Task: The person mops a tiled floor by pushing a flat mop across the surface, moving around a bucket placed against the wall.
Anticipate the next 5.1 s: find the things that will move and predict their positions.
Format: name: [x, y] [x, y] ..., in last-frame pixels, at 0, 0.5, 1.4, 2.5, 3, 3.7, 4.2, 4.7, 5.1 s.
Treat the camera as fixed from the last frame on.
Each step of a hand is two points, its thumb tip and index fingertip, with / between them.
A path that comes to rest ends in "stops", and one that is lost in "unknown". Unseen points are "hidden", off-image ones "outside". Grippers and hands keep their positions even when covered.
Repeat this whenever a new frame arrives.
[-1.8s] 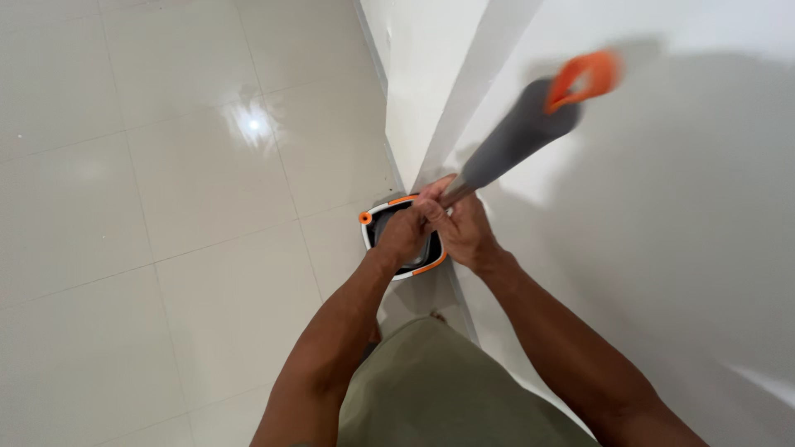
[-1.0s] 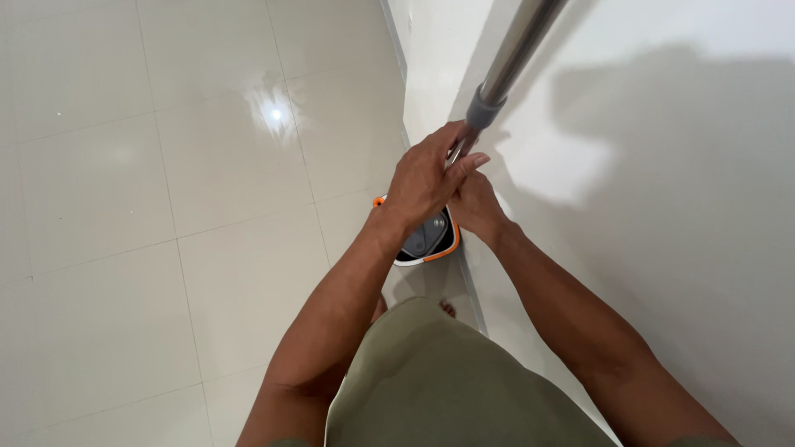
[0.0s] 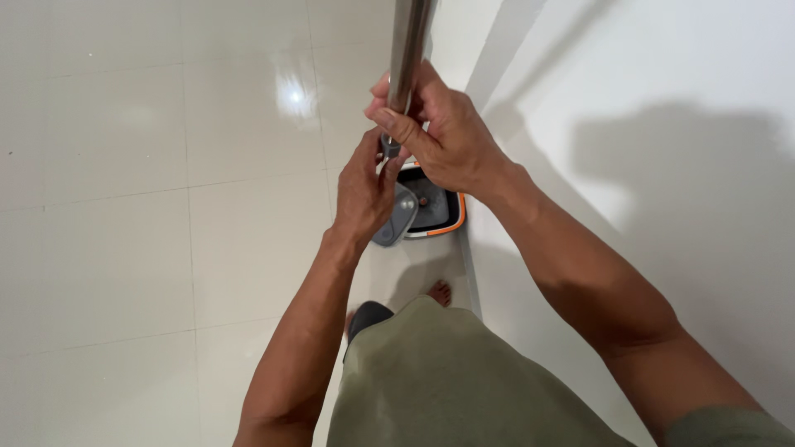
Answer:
gray flat mop with metal pole and orange loop: [399, 106] [353, 121] outside [343, 67] [357, 51] [399, 111] [403, 131] [377, 73] [396, 125]
left hand: [398, 155]/[392, 127] [373, 151]/[361, 130] [404, 5]/[393, 5] [397, 98]/[387, 92] [416, 124]/[400, 91] [462, 180]/[455, 159] [459, 200]/[458, 176] [428, 153]/[428, 129] [453, 196]/[447, 177]
right hand: [381, 113]/[381, 92] [324, 100]/[326, 73] [369, 21]/[373, 12] [336, 139]/[351, 130] [357, 115]/[370, 117] [423, 190]/[436, 193] [409, 225]/[408, 205] [387, 152]/[377, 138] [409, 206]/[399, 192]

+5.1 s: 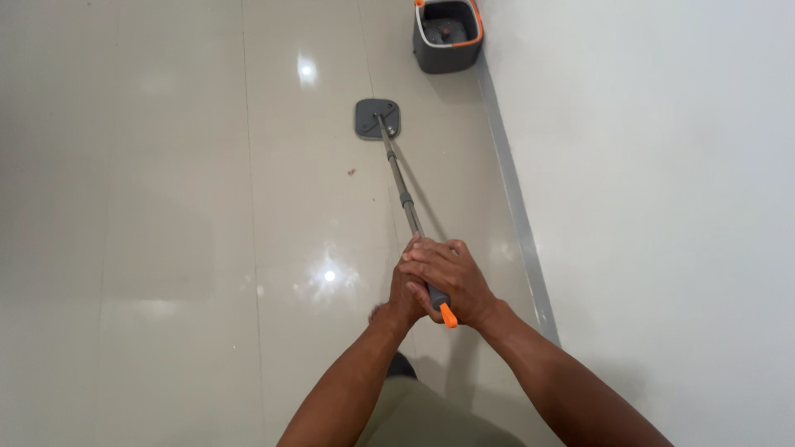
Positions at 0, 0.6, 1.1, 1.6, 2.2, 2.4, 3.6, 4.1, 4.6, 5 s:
gray flat mop with metal pole and orange loop: [406, 200] [456, 310] [421, 211] [424, 205] [467, 280] [461, 276] [448, 216] [497, 288] [499, 259] [460, 184]
left hand: [452, 272]/[449, 253] [504, 378]/[495, 372] [459, 287]/[457, 266] [458, 279]/[455, 259] [503, 334]/[498, 310] [496, 337]/[492, 311] [480, 287]/[482, 261] [536, 357]/[531, 332] [528, 339]/[527, 320] [490, 257]/[493, 231]
right hand: [412, 283]/[404, 269] [473, 424]/[457, 413] [427, 292]/[412, 282] [428, 282]/[420, 272] [479, 381]/[472, 360] [465, 389]/[460, 360] [456, 290]/[450, 272] [505, 392]/[499, 368] [514, 347]/[504, 335] [464, 254]/[458, 238]

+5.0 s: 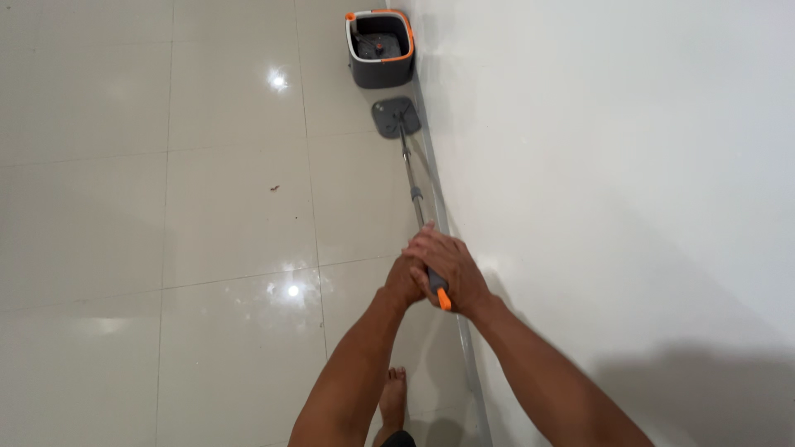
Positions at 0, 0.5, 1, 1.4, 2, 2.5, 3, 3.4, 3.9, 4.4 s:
gray flat mop with metal pole and orange loop: [416, 194] [414, 241] [431, 305] [449, 335] [418, 234] [407, 241] [403, 297] [411, 327] [391, 246] [380, 243]
left hand: [452, 270]/[455, 243] [455, 322]/[453, 293] [486, 379]/[478, 356] [507, 417]/[498, 394] [452, 305]/[455, 286] [449, 311]/[448, 297] [465, 374]/[462, 352] [459, 369]/[459, 353] [430, 321]/[433, 299] [422, 303]/[418, 286]
right hand: [415, 271]/[408, 253] [415, 334]/[409, 315] [446, 416]/[436, 391] outside [420, 320]/[413, 303] [412, 328]/[406, 308] [414, 412]/[410, 383] outside [389, 337]/[388, 308] [381, 325]/[387, 291]

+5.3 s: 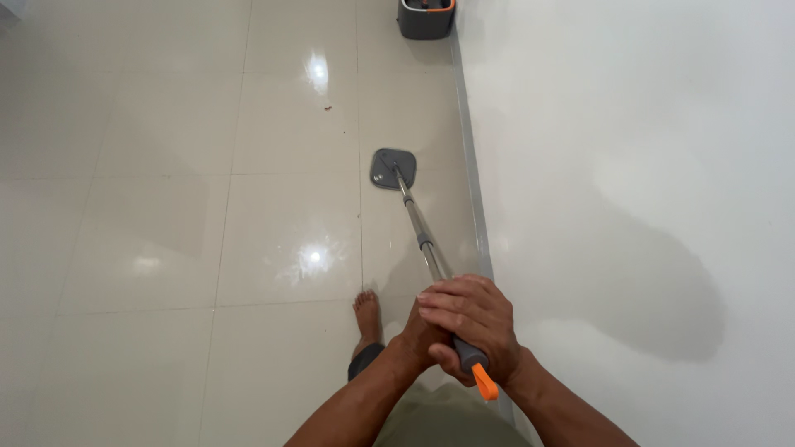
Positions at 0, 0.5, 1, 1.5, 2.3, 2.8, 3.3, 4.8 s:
gray flat mop with metal pole and orange loop: [424, 240] [408, 194] [405, 150] [406, 218] [393, 211] [370, 136] [379, 197] [348, 137]
left hand: [469, 299]/[470, 289] [448, 266]/[448, 252] [436, 213]/[434, 196] [451, 280]/[447, 260] [446, 291]/[444, 277] [403, 212]/[402, 187] [423, 266]/[417, 255] [387, 217]/[387, 205]
right hand: [426, 348]/[426, 314] [413, 266]/[409, 245] [407, 208]/[412, 181] [415, 295]/[416, 259] [406, 294]/[398, 282] [371, 205]/[369, 181] [385, 271]/[381, 245] [337, 203]/[337, 181]

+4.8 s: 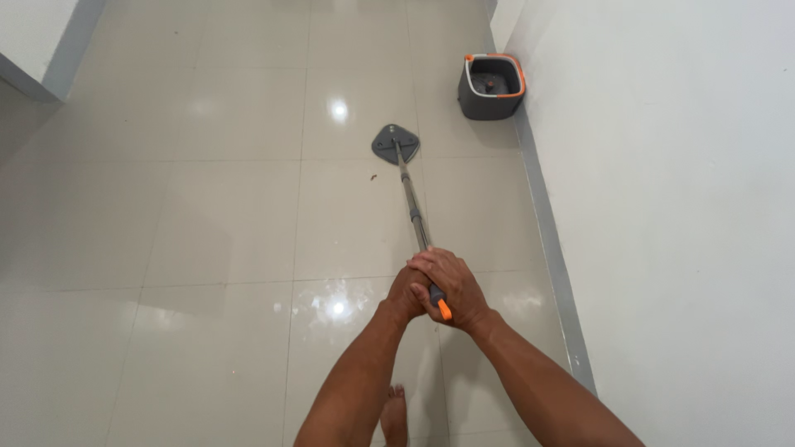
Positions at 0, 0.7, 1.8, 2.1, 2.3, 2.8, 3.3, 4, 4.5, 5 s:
gray flat mop with metal pole and orange loop: [416, 215] [435, 362] [383, 201] [386, 205] [387, 230] [424, 322] [423, 375] [372, 231] [377, 311] [415, 420]
left hand: [448, 290]/[448, 277] [488, 431]/[483, 416] [416, 277]/[421, 262] [423, 276]/[424, 262] [426, 299]/[426, 281] [465, 408]/[447, 391] [481, 445]/[482, 423] [411, 297]/[412, 279] [428, 379]/[426, 359] outside
right hand: [412, 287]/[412, 265] outside/[442, 443] [378, 271]/[375, 252] [378, 273]/[377, 254] [386, 303]/[382, 283] [436, 436]/[430, 410] outside [368, 304]/[367, 283] [379, 409]/[376, 387] outside

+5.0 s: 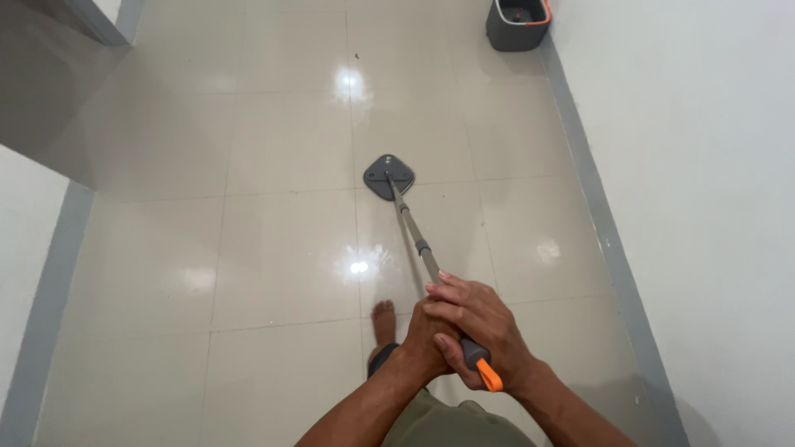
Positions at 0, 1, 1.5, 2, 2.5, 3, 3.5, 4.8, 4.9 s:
gray flat mop with metal pole and orange loop: [422, 247] [361, 113] [375, 191] [397, 258] [370, 184] [357, 134] [359, 197] [350, 150] [349, 151]
left hand: [485, 339]/[480, 322] [394, 186]/[396, 161] [424, 261]/[417, 245] [444, 318]/[441, 304] [412, 263]/[412, 248] [392, 215]/[391, 201] [393, 261]/[398, 259] [383, 225]/[377, 205] [382, 226]/[380, 211]
right hand: [438, 335]/[431, 310] [355, 166]/[353, 150] [376, 258]/[373, 239] [387, 399]/[387, 333] [362, 254]/[358, 243] [349, 199]/[345, 183] [349, 292]/[348, 258] [348, 212]/[334, 200] [349, 216]/[334, 204]

